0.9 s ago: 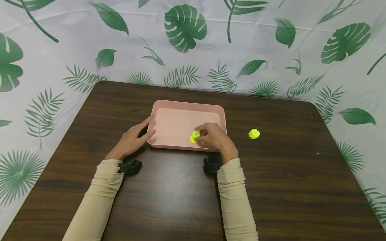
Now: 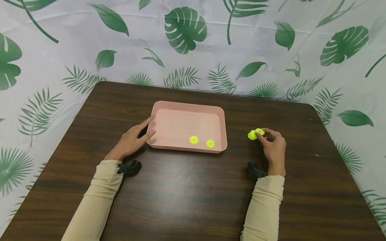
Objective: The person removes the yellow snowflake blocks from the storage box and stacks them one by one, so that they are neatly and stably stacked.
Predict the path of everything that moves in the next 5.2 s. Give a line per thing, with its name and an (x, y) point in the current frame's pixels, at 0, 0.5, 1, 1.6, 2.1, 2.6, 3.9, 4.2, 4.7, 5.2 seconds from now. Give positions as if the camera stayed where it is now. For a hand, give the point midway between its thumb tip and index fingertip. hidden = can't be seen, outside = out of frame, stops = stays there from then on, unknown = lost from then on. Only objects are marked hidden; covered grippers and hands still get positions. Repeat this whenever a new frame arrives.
yellow snowflake block: (194, 140) (194, 140) (194, 140) (194, 140) (194, 140) (194, 139) (209, 124) (224, 122) (257, 128) (256, 132)
right hand: (261, 130) (257, 132) (257, 133) (238, 121) (197, 136) (195, 140) (209, 125) (224, 122) (257, 127) (258, 132)

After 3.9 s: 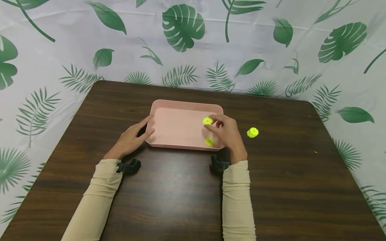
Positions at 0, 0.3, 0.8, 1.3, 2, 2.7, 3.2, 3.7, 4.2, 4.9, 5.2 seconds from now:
yellow snowflake block: (207, 121) (222, 120) (256, 125) (255, 130) stops
yellow snowflake block: (209, 142) (209, 142) (209, 142) (209, 142) (209, 142) (209, 142) (208, 142) (202, 135) (197, 132) (191, 130) (195, 123)
right hand: (208, 123) (223, 120) (256, 125) (257, 130) (257, 131) (222, 118) (210, 139) (203, 133) (199, 133) (192, 132) (198, 125)

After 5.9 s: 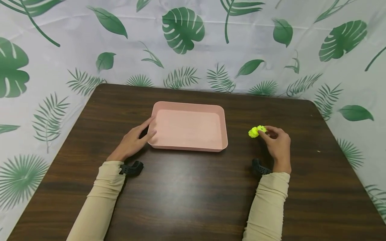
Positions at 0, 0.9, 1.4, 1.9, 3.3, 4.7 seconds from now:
right hand: (263, 129) (255, 130) (251, 132) (251, 134) stops

